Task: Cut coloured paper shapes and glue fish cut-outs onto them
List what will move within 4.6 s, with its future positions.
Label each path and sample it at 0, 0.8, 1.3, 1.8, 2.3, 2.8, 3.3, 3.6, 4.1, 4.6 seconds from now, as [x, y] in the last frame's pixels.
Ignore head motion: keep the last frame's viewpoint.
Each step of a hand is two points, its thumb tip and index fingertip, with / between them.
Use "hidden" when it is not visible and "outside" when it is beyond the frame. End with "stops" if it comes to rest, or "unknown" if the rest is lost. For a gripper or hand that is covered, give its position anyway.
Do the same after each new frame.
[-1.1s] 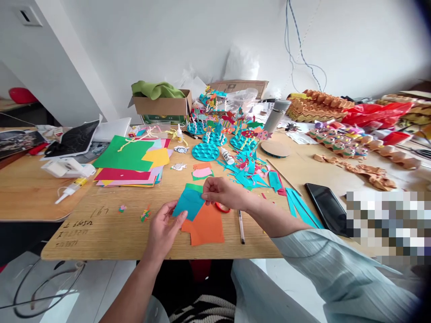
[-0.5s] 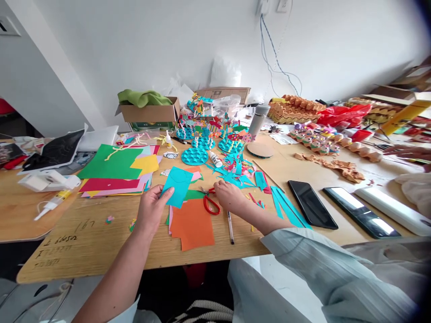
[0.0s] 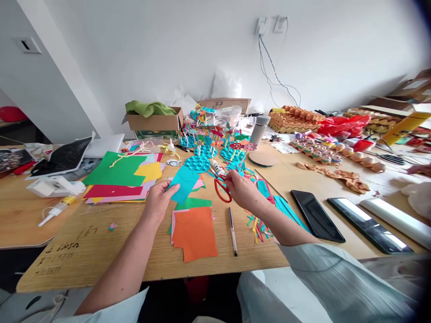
turquoise paper piece: [183, 184] [174, 183] [178, 186] [180, 187] [181, 188] [181, 189] [183, 190] stops
red-handled scissors: [221, 186] [204, 193] [201, 202] stops
left hand: [182, 185]/[180, 184] [172, 183]/[172, 182] [177, 185]/[175, 186] unknown
right hand: [226, 180]/[225, 183] [193, 196]/[201, 198] [192, 204]/[205, 208] [192, 202]/[206, 207] [192, 204]/[206, 208] stops

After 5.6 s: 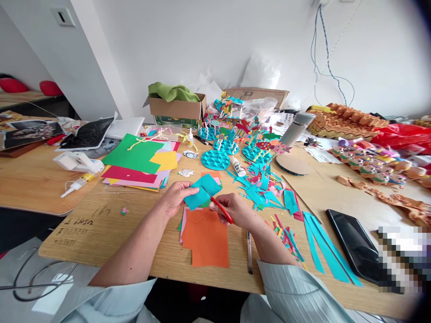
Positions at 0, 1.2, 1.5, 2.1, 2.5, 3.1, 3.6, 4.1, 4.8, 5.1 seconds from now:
turquoise paper piece: [201, 194] [197, 200] [197, 201] [196, 195] [187, 184] [155, 176] [150, 175] stops
small turquoise paper rectangle: hidden [211, 187] [211, 188] [206, 185] [202, 182] stops
red-handled scissors: [220, 207] [218, 208] [218, 208] [222, 198] [233, 191] [243, 184] [235, 186] [220, 204] [217, 209] [218, 210]
left hand: [202, 190]/[201, 193] [203, 193]/[202, 198] [204, 194]/[202, 198] [201, 188]/[200, 189] [188, 180]/[187, 182] [159, 169]/[153, 158] [191, 186]/[192, 182] [190, 186]/[195, 184] [191, 185]/[194, 184] [192, 182]/[194, 182]
right hand: [206, 207]/[218, 214] [204, 207]/[216, 214] [204, 209]/[218, 214] [210, 195]/[221, 206] [223, 182]/[227, 195] [234, 176]/[234, 189] [226, 181]/[233, 191] [222, 211]/[221, 206] [224, 214]/[220, 209] [224, 213]/[222, 210]

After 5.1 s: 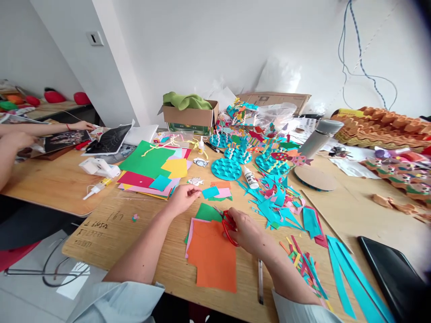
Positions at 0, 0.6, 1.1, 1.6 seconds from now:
red-handled scissors: [227, 225] [236, 217] [243, 206] [220, 228]
orange paper sheet: [213, 253] [210, 242] [210, 235] [207, 242]
left hand: [201, 194]/[202, 193] [205, 192]/[206, 196] [207, 211]/[208, 205] [202, 207]/[202, 207]
right hand: [233, 229]/[231, 226] [228, 224]/[234, 220] [231, 206]/[241, 208] [226, 232]/[225, 230]

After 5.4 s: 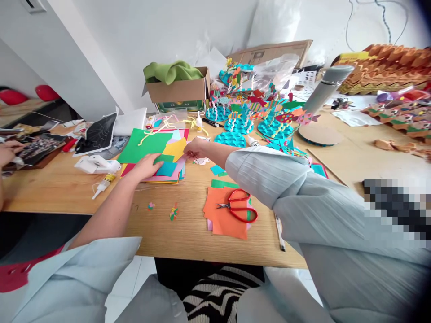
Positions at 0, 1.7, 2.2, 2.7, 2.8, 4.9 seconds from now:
turquoise paper piece: [166, 166] [166, 166] [154, 163] [162, 159] [166, 161] [184, 152]
large green paper sheet: [144, 145] [142, 144] [134, 144] [139, 145] [142, 145] hidden
crimson paper sheet with cut edge: [129, 170] [129, 170] [129, 170] [129, 170] [145, 167] [207, 160]
yellow paper piece with cut edge: [175, 149] [170, 139] hidden hidden hidden hidden
large yellow paper sheet: hidden hidden [160, 135] [164, 139] [166, 146] hidden
left hand: [162, 162]/[160, 154] [160, 159]/[156, 161] [154, 156]/[151, 154] stops
right hand: [181, 151]/[182, 150] [162, 143]/[162, 151] [147, 162]/[158, 162] [165, 159]/[168, 160] [168, 162]/[170, 161] [241, 164]/[235, 170]

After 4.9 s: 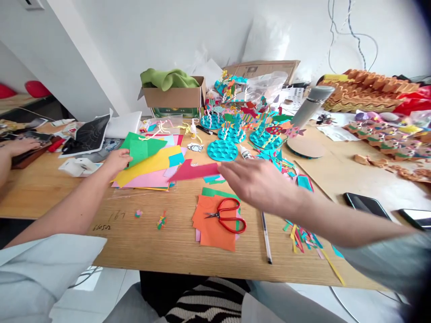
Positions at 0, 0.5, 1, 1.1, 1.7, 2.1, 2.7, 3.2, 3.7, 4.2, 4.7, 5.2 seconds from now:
large green paper sheet: hidden hidden [124, 141] [124, 139] [128, 143] [131, 146] [133, 147] [135, 157] stops
crimson paper sheet with cut edge: [195, 170] [213, 217] [212, 224] stops
yellow paper piece with cut edge: hidden hidden hidden hidden [147, 154] [150, 157] [150, 159] [180, 162] [214, 168] [227, 193] [186, 176] [211, 210]
large yellow paper sheet: hidden hidden [132, 165] [131, 164] [127, 168] [124, 174] [122, 173] [161, 162] stops
right hand: [230, 175]/[224, 180] [227, 234]/[229, 222] [157, 163]/[156, 164] [152, 164]/[152, 165] [151, 167]/[152, 170] [139, 175]/[138, 168] [135, 175]/[134, 178] [188, 144]/[182, 149] [224, 174]/[215, 171] [252, 210]/[237, 203] [247, 199]/[241, 199] [243, 213]/[234, 211]

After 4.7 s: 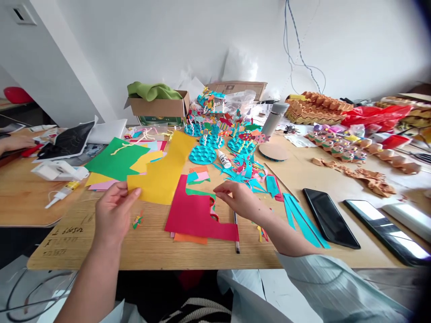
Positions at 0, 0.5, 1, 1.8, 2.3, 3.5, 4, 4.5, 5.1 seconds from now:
red-handled scissors: hidden hidden [214, 209] [239, 171] [245, 181] [117, 223] [123, 225] [128, 226] [207, 230]
yellow paper piece with cut edge: [164, 175] [187, 208] [200, 241] [194, 231] [190, 215] [189, 223] stops
pen: [236, 231] [236, 231] [236, 231] [236, 231] [236, 231] [236, 231] [236, 231] [238, 222] [232, 204]
left hand: [142, 191]/[135, 185] [166, 212]/[166, 210] [176, 231]/[177, 228] [171, 228]/[174, 224] [177, 224]/[172, 225] [126, 239]/[126, 217] unknown
right hand: [217, 193]/[212, 194] [216, 209]/[209, 208] [214, 205]/[206, 195] [266, 181]/[264, 172] [256, 185]/[256, 175] [178, 230]/[164, 223] [227, 202]/[223, 203] [238, 210]/[242, 217] [213, 228]/[195, 218]

